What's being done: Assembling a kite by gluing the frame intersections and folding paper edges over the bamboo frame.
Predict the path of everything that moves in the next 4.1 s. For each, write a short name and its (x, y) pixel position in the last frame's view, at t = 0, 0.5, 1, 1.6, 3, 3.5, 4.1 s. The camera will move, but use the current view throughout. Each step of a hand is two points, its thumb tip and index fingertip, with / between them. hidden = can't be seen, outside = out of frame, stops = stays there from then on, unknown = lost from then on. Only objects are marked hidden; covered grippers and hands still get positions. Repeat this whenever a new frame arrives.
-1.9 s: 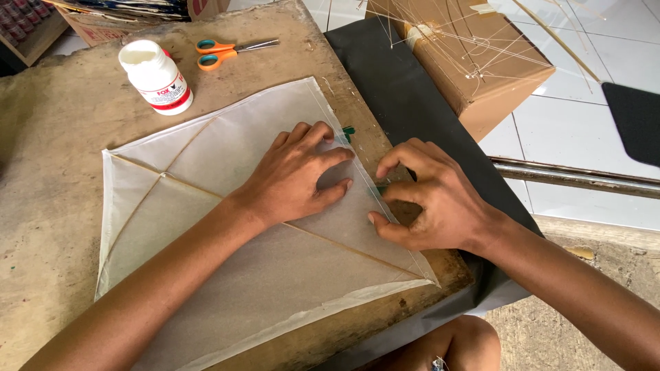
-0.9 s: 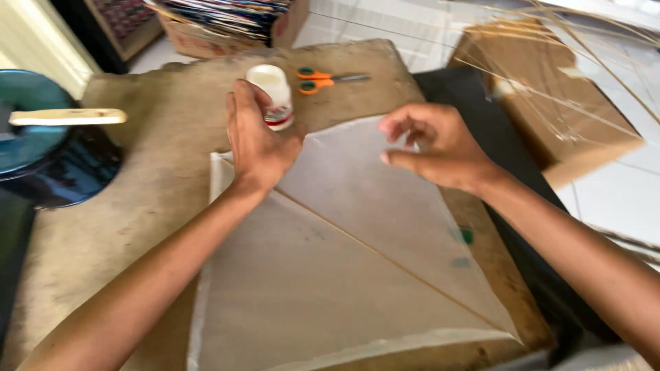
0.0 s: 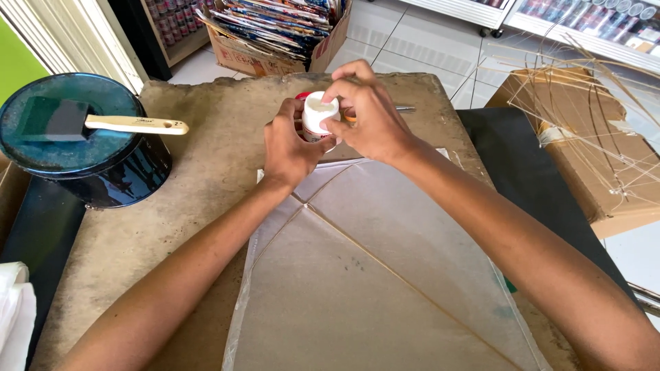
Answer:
right hand: (325, 126)/(325, 106) (325, 124)/(328, 111) (324, 125)/(330, 111) (330, 124)/(327, 110) (332, 132)/(331, 101) (333, 136)/(330, 100) (337, 133)/(328, 111)

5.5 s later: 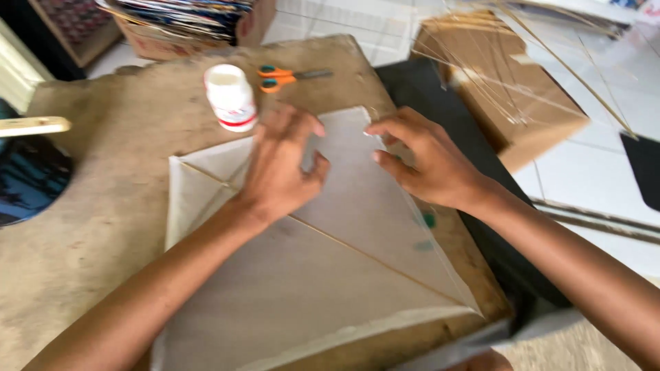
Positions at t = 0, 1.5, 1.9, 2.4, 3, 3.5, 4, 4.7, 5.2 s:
left hand: (319, 156)/(321, 135) (390, 232)/(405, 205) (391, 232)/(405, 206) (391, 232)/(404, 206) (391, 232)/(406, 206) (393, 231)/(407, 207) (397, 241)/(409, 202) (413, 266)/(419, 229) (413, 268)/(420, 231)
right hand: (381, 152)/(365, 130) (422, 249)/(423, 214) (421, 248)/(421, 217) (426, 255)/(421, 222) (453, 287)/(444, 264) (450, 294)/(447, 272) (442, 275)/(437, 239) (439, 275)/(436, 237) (464, 298)/(461, 280)

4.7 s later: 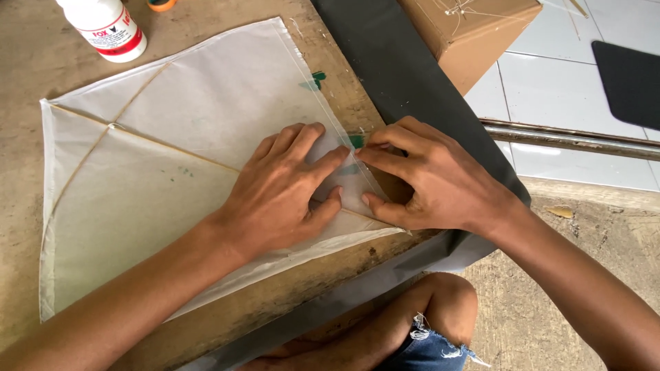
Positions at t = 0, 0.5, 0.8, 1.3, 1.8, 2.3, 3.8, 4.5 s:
right hand: (361, 196)/(357, 156) (386, 216)/(384, 198) (372, 213)/(361, 176) (377, 217)/(368, 191) (414, 202)/(367, 190) (400, 185)/(360, 168) (420, 215)/(410, 232) (426, 222)/(414, 228)

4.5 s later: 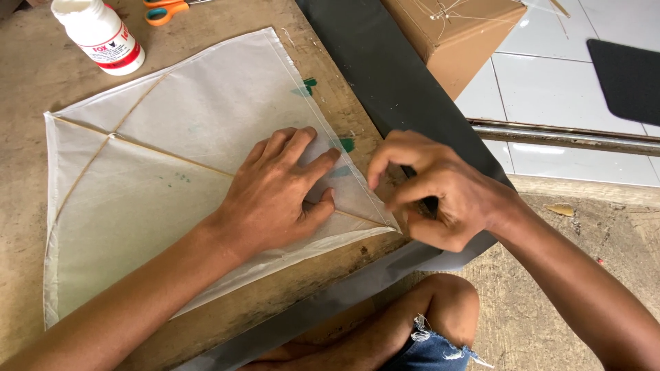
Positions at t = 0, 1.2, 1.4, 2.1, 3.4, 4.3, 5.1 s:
white paper kite with bamboo frame: (200, 180) (200, 180) (200, 180) (203, 186) (159, 193) stops
left hand: (329, 194)/(335, 156) (316, 191)/(310, 168) (284, 201)/(277, 199) (268, 193)/(276, 188) (254, 197)/(250, 182) (166, 170)/(155, 134) (122, 85)/(71, 48)
right hand: (413, 220)/(402, 226) (407, 182)/(372, 184) (391, 169)/(359, 171) (376, 150)/(333, 142) (100, 48)/(90, 25) (100, 42)/(95, 20) (101, 43)/(86, 11)

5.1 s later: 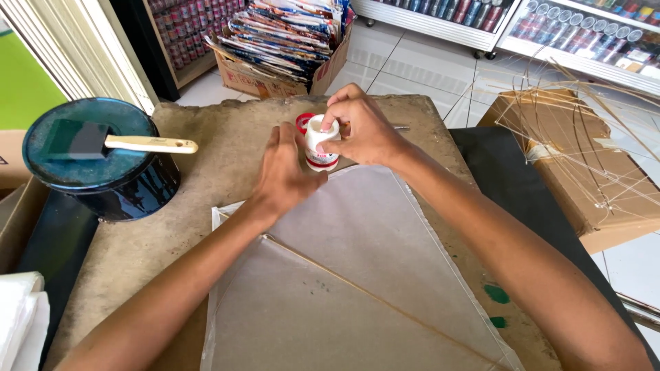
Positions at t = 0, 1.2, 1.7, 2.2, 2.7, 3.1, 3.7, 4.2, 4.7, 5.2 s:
left hand: (321, 179)/(302, 147) (331, 164)/(318, 129) (333, 166)/(320, 126) (332, 161)/(310, 118) (488, 364)/(479, 347) (489, 359)/(479, 354) (489, 356)/(498, 350) (486, 353)/(492, 348) stops
right hand: (324, 149)/(325, 128) (332, 162)/(336, 148) (344, 170)/(346, 138) (454, 247)/(450, 217) outside/(514, 345) outside/(514, 360) outside/(517, 364) outside outside outside

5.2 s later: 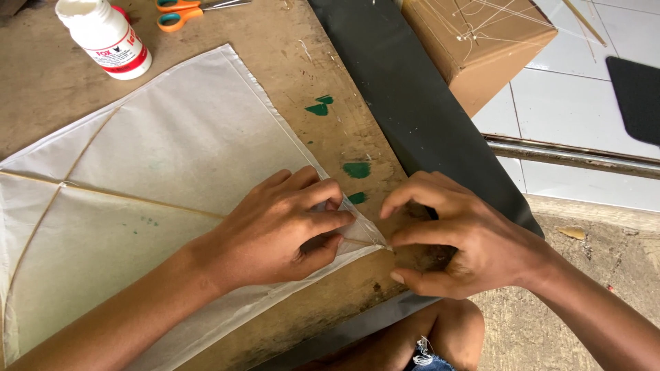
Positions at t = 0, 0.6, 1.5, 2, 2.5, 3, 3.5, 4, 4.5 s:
left hand: (340, 232)/(347, 223) (339, 232)/(345, 223) (340, 231)/(345, 226) (342, 232)/(346, 224) (341, 231)/(346, 224) (340, 235)/(341, 225) (248, 179)/(249, 177) (146, 67)/(78, 21) (143, 57)/(97, 24)
right hand: (389, 273)/(389, 247) (389, 267)/(386, 253) (389, 268)/(368, 223) (392, 269)/(383, 245) (392, 266)/(380, 240) (393, 259)/(386, 240) (314, 183)/(300, 160) (116, 39)/outside (109, 30)/(98, 19)

